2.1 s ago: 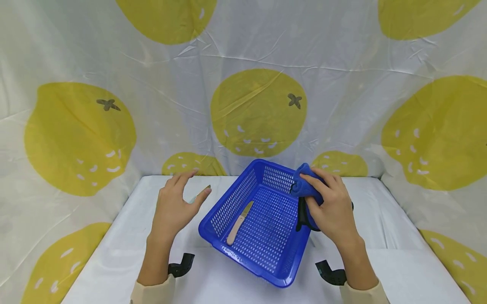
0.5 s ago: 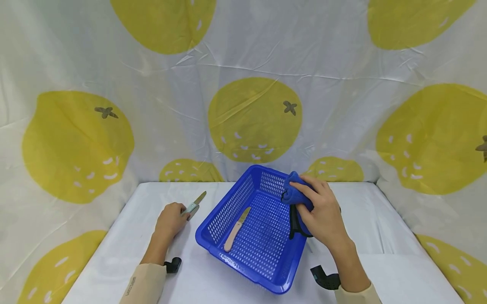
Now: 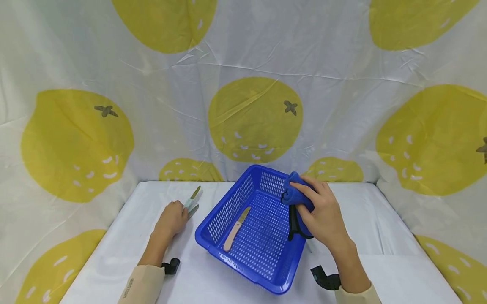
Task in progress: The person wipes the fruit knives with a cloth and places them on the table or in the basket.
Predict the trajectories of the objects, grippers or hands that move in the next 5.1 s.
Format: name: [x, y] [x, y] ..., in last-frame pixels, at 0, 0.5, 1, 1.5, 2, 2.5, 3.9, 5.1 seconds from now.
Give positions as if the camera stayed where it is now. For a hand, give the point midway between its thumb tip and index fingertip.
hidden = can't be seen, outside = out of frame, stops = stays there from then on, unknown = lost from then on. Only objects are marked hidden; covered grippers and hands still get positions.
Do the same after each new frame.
blue cloth with black trim: [297, 202] [295, 202] [293, 203] [281, 207] [271, 210] [264, 212] [286, 198] [264, 211]
fruit knife with light blue handle: [191, 200] [203, 189] [223, 188] [244, 192] [247, 197] [245, 202] stops
left hand: [178, 211] [192, 195] [215, 194] [235, 197] [240, 201] [241, 205] stops
right hand: [290, 194] [289, 195] [286, 196] [275, 201] [264, 206] [257, 212] [281, 192] [258, 209]

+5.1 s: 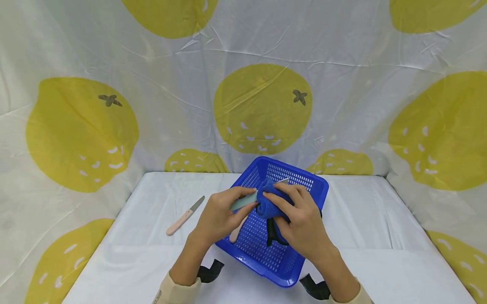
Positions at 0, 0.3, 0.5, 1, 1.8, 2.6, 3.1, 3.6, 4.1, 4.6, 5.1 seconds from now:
blue cloth with black trim: [272, 206] [270, 205] [272, 205] [281, 200] [292, 195] [270, 206] [273, 203] [280, 199] [301, 191] [288, 196] [269, 206]
right hand: [265, 203] [265, 202] [266, 202] [276, 195] [288, 189] [263, 202] [267, 199] [274, 195] [297, 183] [284, 191] [265, 203]

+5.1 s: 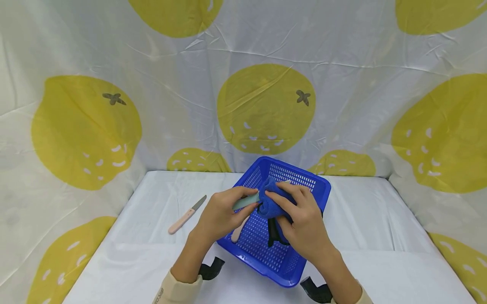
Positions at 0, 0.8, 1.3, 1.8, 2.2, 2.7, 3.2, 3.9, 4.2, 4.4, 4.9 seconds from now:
blue cloth with black trim: [272, 206] [276, 204] [284, 200] [304, 192] [293, 195] [272, 206] [275, 205] [291, 196] [305, 192] stops
fruit knife with light blue handle: [255, 198] [259, 197] [259, 196] [257, 195] [257, 194] [254, 199] [257, 197] [259, 196] [261, 197] [259, 195] [254, 187]
left hand: [252, 201] [252, 203] [251, 203] [249, 201] [249, 201] [251, 202] [252, 203] [251, 203] [252, 204] [250, 202] [244, 191]
right hand: [268, 203] [270, 202] [280, 196] [300, 184] [288, 191] [266, 205] [269, 203] [286, 192] [299, 185] stops

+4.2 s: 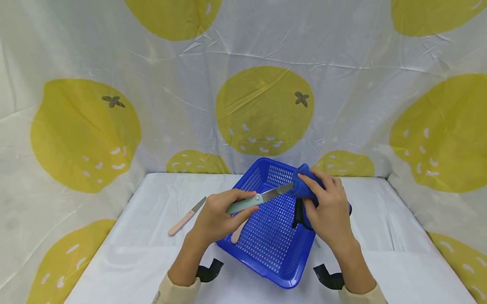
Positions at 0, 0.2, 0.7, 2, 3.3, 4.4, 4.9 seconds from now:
blue cloth with black trim: [304, 193] [301, 193] [301, 194] [272, 205] [284, 197] [285, 199] [271, 206]
fruit knife with light blue handle: [259, 198] [258, 196] [253, 188] [254, 199] [259, 195] [257, 193] [254, 196]
left hand: [250, 205] [249, 203] [243, 193] [253, 201] stops
right hand: [298, 186] [298, 186] [298, 187] [265, 204] [279, 195] [281, 194] [265, 205]

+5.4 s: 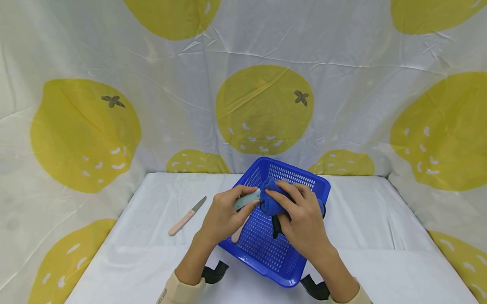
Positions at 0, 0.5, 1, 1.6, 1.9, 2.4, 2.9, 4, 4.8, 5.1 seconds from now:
blue cloth with black trim: [275, 203] [280, 199] [294, 191] [300, 189] [281, 198] [271, 204] [275, 202] [304, 188] [273, 206] [270, 207]
right hand: [269, 201] [274, 196] [290, 187] [296, 185] [276, 197] [265, 203] [268, 200] [300, 182] [266, 202] [264, 204]

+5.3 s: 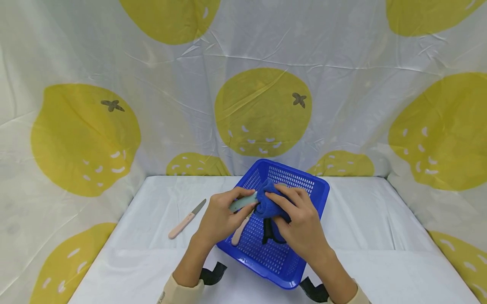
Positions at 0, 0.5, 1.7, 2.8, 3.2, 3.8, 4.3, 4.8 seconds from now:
blue cloth with black trim: [269, 208] [277, 202] [280, 204] [274, 207] [285, 202] [309, 195] [305, 197] [305, 197]
fruit knife with light blue handle: [253, 197] [255, 195] [254, 194] [255, 197] [255, 196] [257, 198] [264, 233] [264, 233]
left hand: [249, 201] [249, 201] [249, 200] [250, 201] [249, 201] [250, 203] [250, 196] [221, 183]
right hand: [266, 205] [273, 198] [276, 195] [268, 198] [280, 191] [305, 184] [301, 188] [301, 189]

